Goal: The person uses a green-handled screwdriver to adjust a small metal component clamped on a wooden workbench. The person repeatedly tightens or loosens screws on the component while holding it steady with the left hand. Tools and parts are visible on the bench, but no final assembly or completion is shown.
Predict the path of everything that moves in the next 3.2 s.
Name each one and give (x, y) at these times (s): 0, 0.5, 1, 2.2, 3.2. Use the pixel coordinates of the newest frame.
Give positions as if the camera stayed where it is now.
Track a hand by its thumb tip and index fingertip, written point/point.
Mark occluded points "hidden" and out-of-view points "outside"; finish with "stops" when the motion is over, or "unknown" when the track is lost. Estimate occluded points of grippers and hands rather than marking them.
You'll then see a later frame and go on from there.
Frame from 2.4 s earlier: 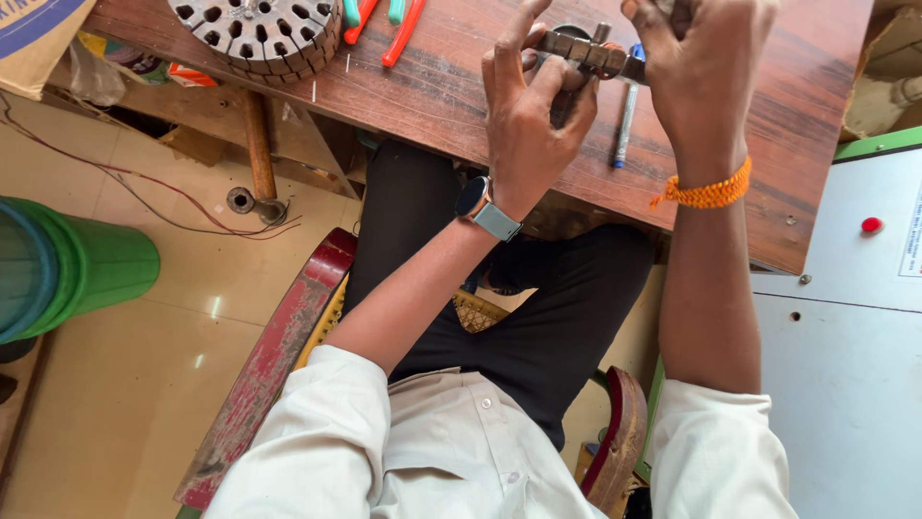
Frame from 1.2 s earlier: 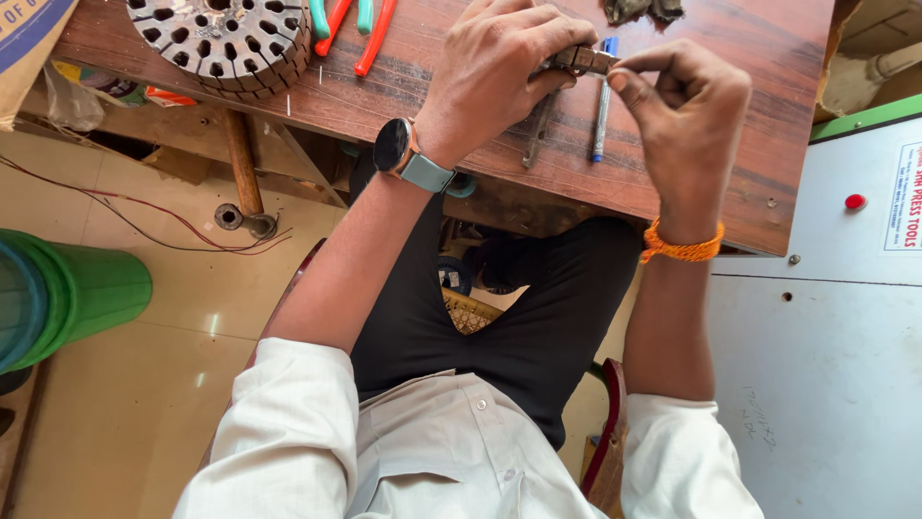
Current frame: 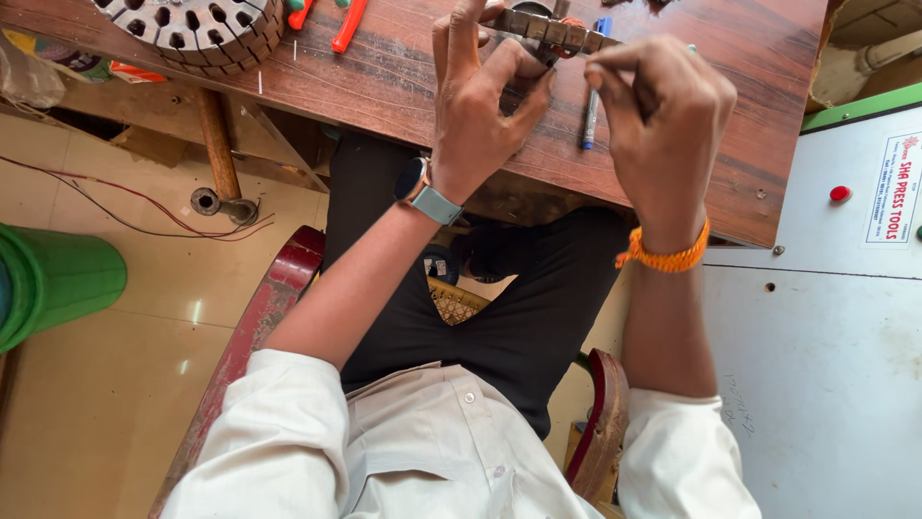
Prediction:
slotted metal stator disc on a shaft: (550, 32) (554, 31) (572, 39) (569, 38) (564, 37)
left hand: (549, 77)/(529, 77) (554, 59)/(529, 65) (571, 64)/(593, 4) (525, 86)/(528, 82) (558, 72)/(540, 63)
right hand: (603, 66)/(603, 67) outside/(608, 1) outside (552, 127)/(559, 120) outside/(630, 1)

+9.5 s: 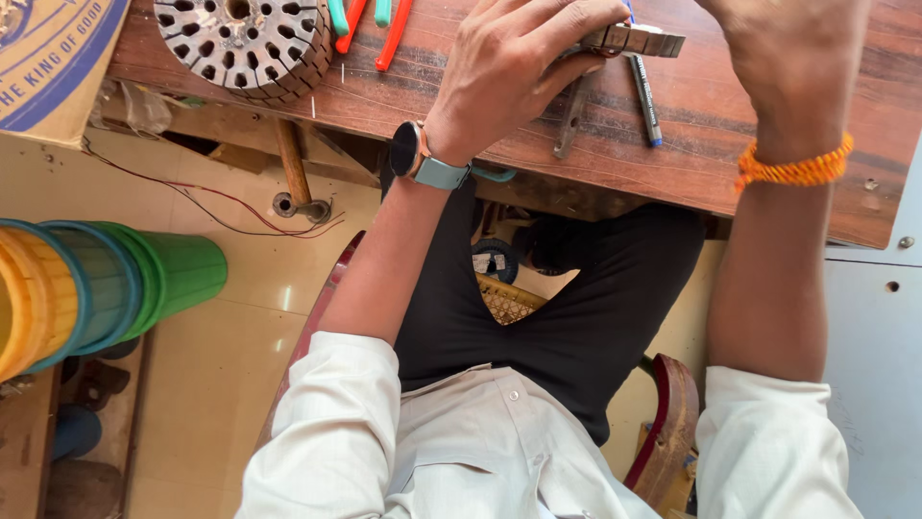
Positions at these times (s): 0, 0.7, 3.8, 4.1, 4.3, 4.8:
left hand: (598, 56)/outside (568, 85)/(615, 55) unknown
right hand: outside (608, 100)/(604, 98) (651, 66)/(654, 66) (619, 94)/(608, 91) (609, 117)/(608, 107) (670, 90)/(664, 91)

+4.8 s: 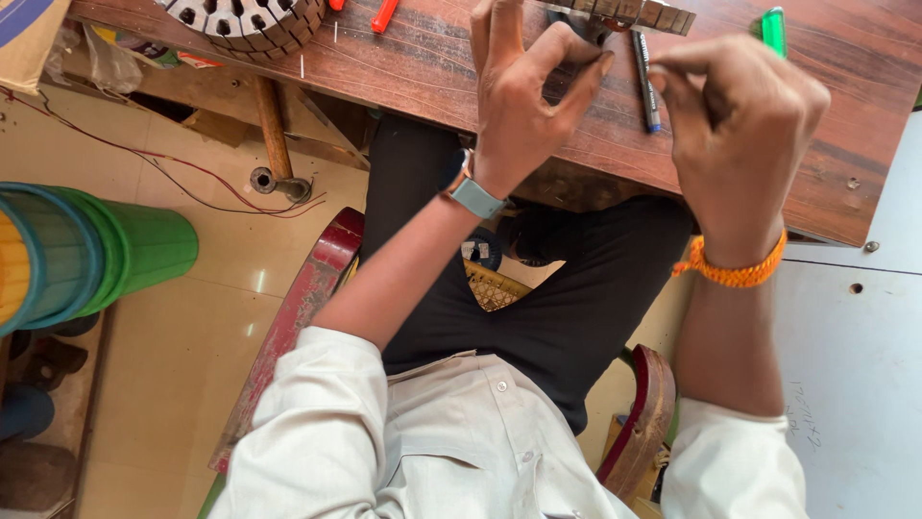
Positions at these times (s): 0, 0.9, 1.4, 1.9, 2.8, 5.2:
left hand: (605, 62)/(584, 58) (622, 51)/(607, 35) (613, 42)/outside (584, 53)/(613, 18) (621, 92)/(632, 64) (591, 35)/outside

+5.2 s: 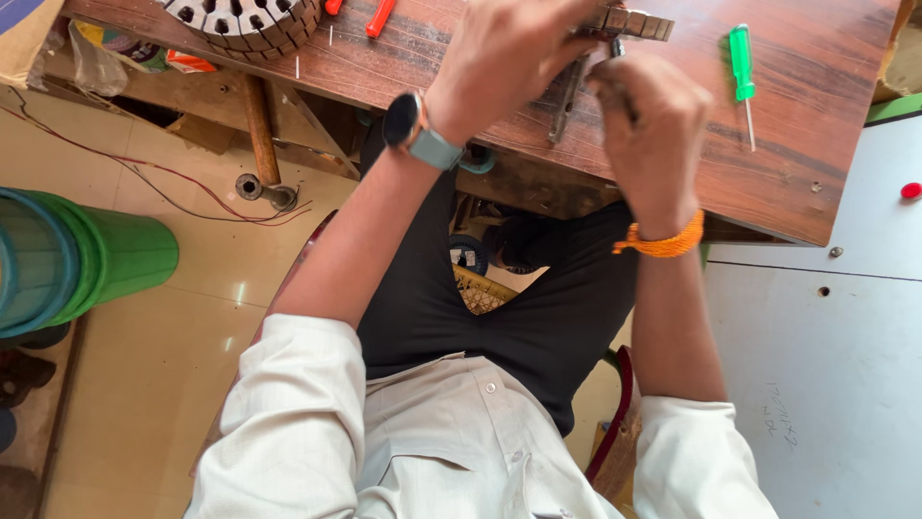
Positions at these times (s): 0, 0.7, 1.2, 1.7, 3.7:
left hand: (574, 45)/outside (587, 64)/(569, 62) (605, 58)/(578, 56) (599, 47)/outside (586, 53)/outside
right hand: (608, 77)/(599, 77) (642, 61)/(646, 61) outside (686, 11)/(701, 18) (688, 13)/(696, 15)

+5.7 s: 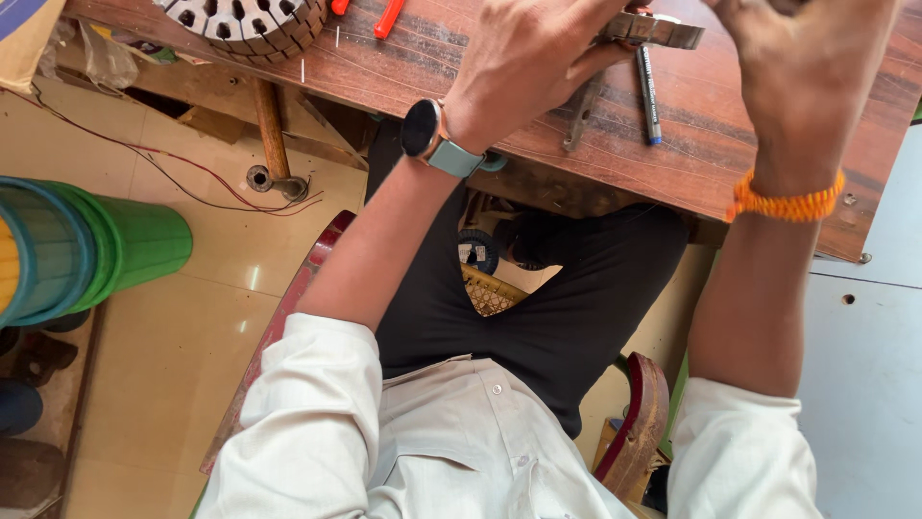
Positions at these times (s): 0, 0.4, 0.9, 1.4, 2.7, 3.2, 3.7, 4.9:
right hand: (733, 1)/(747, 13) (675, 44)/(689, 47) (675, 47)/(689, 55) (625, 84)/(621, 85) unknown

